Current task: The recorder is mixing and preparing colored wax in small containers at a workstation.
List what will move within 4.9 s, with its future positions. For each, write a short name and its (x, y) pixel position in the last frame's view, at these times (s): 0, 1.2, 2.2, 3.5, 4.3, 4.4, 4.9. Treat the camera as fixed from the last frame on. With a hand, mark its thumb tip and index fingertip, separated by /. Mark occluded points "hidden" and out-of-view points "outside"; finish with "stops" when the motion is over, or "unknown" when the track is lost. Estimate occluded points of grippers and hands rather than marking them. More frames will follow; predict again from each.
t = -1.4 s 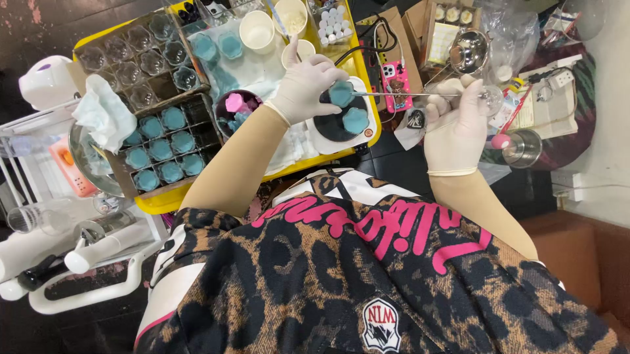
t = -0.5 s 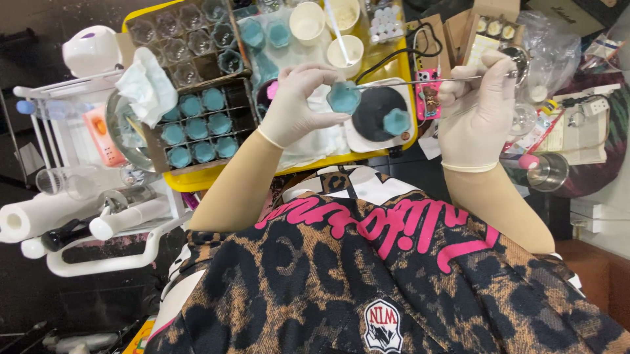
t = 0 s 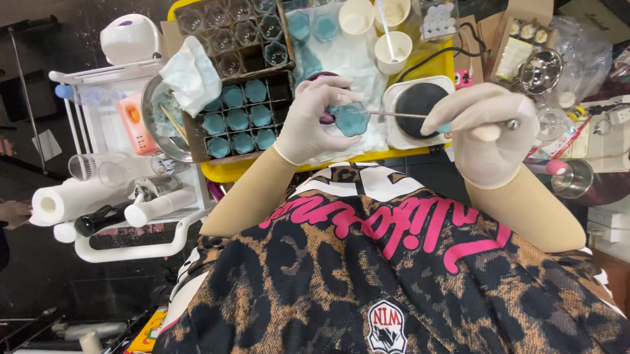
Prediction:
long metal stirring spoon: (433, 118) (403, 127) (401, 128) (405, 126) (406, 102) (403, 101) (371, 98)
flower-shaped glass with blue wax: (351, 119) (350, 130) (347, 134) (367, 108) (357, 110) (351, 109) (322, 106)
left hand: (356, 136)/(345, 104) (355, 150)/(344, 114) (352, 156)/(346, 124) (376, 124)/(364, 93) (367, 123)/(353, 95) (360, 125)/(349, 95) (325, 121)/(310, 85)
right hand: (484, 140)/(461, 123) (415, 144)/(412, 134) (424, 145)/(422, 137) (417, 127)/(404, 128) (419, 108)/(415, 101) (420, 106)/(413, 97) (385, 97)/(378, 99)

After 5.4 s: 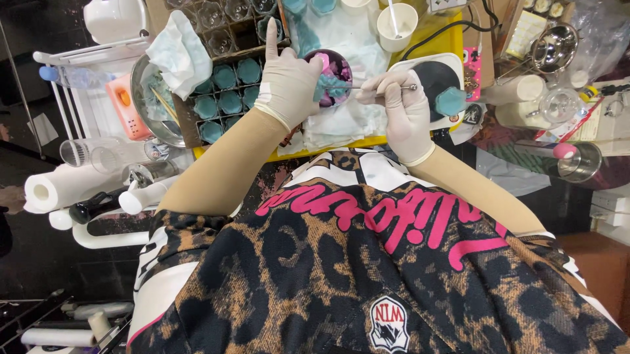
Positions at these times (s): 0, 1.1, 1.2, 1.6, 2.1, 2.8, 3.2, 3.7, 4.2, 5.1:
long metal stirring spoon: (372, 88) (350, 97) (352, 98) (372, 93) (358, 91) (379, 88) (371, 75) (360, 88) (347, 99) (351, 87)
flower-shaped glass with blue wax: (317, 87) (310, 83) (310, 82) (313, 81) (311, 80) (305, 77) (304, 79) stops
left hand: (318, 107)/(309, 70) (294, 68)/(302, 61) (294, 67)/(305, 58) (298, 68)/(309, 67) (299, 66)/(307, 63) (293, 69)/(299, 63) (289, 66)/(295, 67) (294, 66)/(298, 66) (298, 68)/(300, 68) (291, 75)/(295, 74)
right hand: (391, 86)/(383, 90) (349, 101)/(344, 96) (351, 100)/(348, 95) (384, 91)/(385, 84) (369, 90)/(366, 84) (404, 83)/(401, 76) (404, 68)/(399, 61) (386, 84)/(382, 74) (351, 97)/(347, 94) (354, 85)/(349, 83)

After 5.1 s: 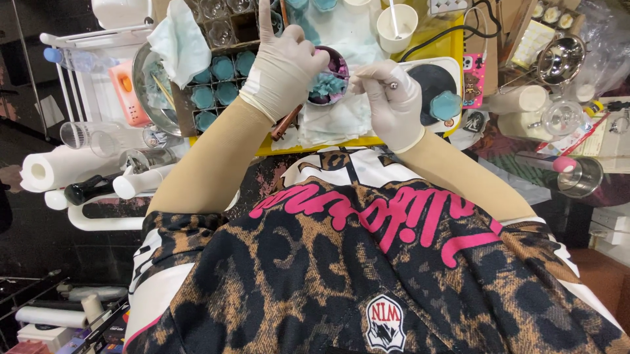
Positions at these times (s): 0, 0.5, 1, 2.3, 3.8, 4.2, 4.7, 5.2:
long metal stirring spoon: (362, 81) (372, 76) (383, 71) (495, 57) (553, 93) (550, 91) (544, 85) (542, 73)
flower-shaped glass with blue wax: (314, 76) (308, 76) (300, 70) (356, 67) (459, 64) stops
flower-shaped glass with blue wax: (324, 3) (324, 3) (324, 3) (324, 3) outside outside (331, 15) (356, 62)
left hand: (301, 66)/(304, 65) (306, 90)/(304, 60) (306, 95)/(302, 60) (356, 93)/(352, 55) (335, 8)/outside (335, 7)/outside (341, 34)/(312, 3) (357, 83)/(342, 52)
right hand: (365, 78)/(360, 76) (381, 73)/(380, 63) (420, 60)/(412, 51) (585, 65)/(560, 47) outside/(624, 76) outside/(619, 73) outside/(603, 85) (588, 104)/(557, 104)

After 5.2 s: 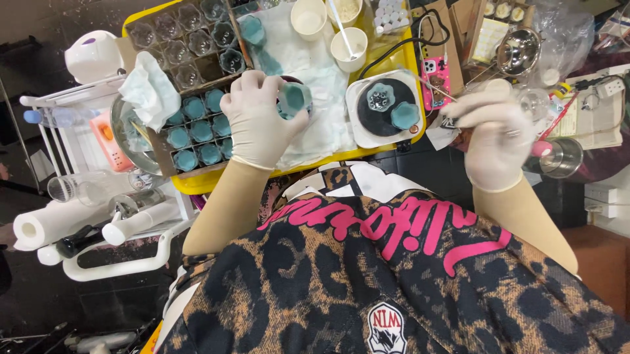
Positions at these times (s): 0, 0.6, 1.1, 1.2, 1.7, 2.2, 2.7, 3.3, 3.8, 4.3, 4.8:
long metal stirring spoon: (445, 95) (446, 49) (445, 53) (444, 54) (470, 79) (500, 109) hidden hidden (403, 87) (394, 90) (391, 87)
flower-shaped glass with blue wax: (380, 96) (393, 94) (390, 108) (389, 109) (383, 115) (383, 115) (383, 115) (383, 115) (383, 115) hidden hidden
flower-shaped glass with blue wax: (405, 115) (405, 115) (405, 115) (405, 115) (405, 115) (405, 115) (407, 117) (418, 118) (391, 158) (382, 164) (378, 158)
flower-shaped glass with blue wax: (293, 99) (297, 106) (298, 106) (300, 107) (356, 90) (398, 90) (398, 92) stops
left hand: (303, 114)/(284, 89) (306, 122)/(287, 95) (307, 123)/(289, 96) (308, 123)/(291, 94) (347, 103)/(358, 73) (373, 93)/(397, 79) (367, 98)/(402, 78) (372, 114)/(381, 80) (368, 177)/(394, 139) (362, 163)/(390, 149) (360, 163)/(392, 151)
right hand: (483, 120)/(465, 120) (386, 112)/(406, 75) (385, 128)/(399, 100) (387, 127)/(399, 99) (407, 153)/(434, 88) (422, 156)/(454, 112) (402, 137)/(421, 105) (410, 138)/(429, 108) (398, 172)/(391, 142) (398, 177)/(378, 154) (400, 164)/(379, 146)

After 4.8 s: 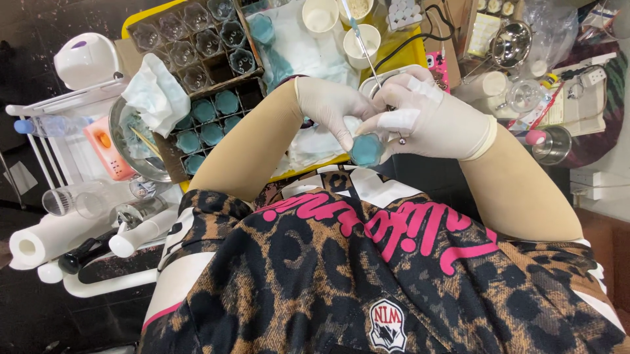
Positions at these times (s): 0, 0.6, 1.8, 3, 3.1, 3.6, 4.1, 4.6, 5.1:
long metal stirring spoon: (375, 77) (378, 62) (357, 116) (334, 129) (335, 129) (337, 125) (330, 98) (326, 90) (316, 88)
flower-shaped glass with blue wax: (365, 149) (355, 142) (304, 112) (297, 107) (297, 108) (293, 110) (292, 113) (289, 108) (276, 99)
left hand: (348, 155)/(380, 142) (334, 158)/(368, 141) (308, 135)/(304, 97) (309, 128)/(296, 94) (306, 127)/(293, 93) (303, 132)/(290, 99) (304, 134)/(290, 98) (302, 127)/(287, 95) (286, 116)/(275, 82)
right hand: (388, 154)/(365, 136) (380, 132)/(366, 108) (378, 125)/(373, 123) (346, 135)/(346, 137) (348, 137)/(348, 138) (355, 129)/(354, 133) (345, 99)/(335, 104) (346, 86)/(332, 84) (330, 85)/(322, 86)

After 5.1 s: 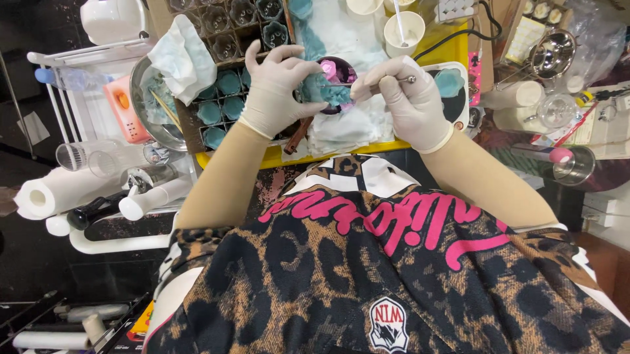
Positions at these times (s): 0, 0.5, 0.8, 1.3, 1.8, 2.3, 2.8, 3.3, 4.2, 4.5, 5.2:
long metal stirring spoon: (366, 83) (367, 89) (367, 93) (369, 82) (376, 85) (381, 78) (375, 86) (368, 94) (365, 93) (368, 90) (377, 92)
flower-shaped glass with blue wax: (315, 88) (317, 85) (323, 82) (321, 79) (321, 80) (312, 78) (309, 79) (305, 79) (304, 79) (310, 82) (326, 80)
left hand: (323, 107)/(318, 71) (310, 93)/(308, 65) (306, 84)/(311, 64) (308, 86)/(308, 71) (308, 80)/(313, 63) (303, 84)/(308, 64) (310, 88)/(309, 62) (307, 91)/(305, 63) (312, 93)/(308, 67) (312, 95)/(310, 68) (305, 87)/(323, 69)
right hand: (382, 81)/(372, 81) (390, 91)/(379, 90) (388, 93)/(379, 94) (388, 78)/(376, 81) (402, 82)/(391, 83) (426, 69)/(403, 72) (420, 80)/(402, 81) (411, 89)/(393, 93) (405, 91)/(392, 94) (408, 88)/(395, 90) (412, 89)/(399, 88)

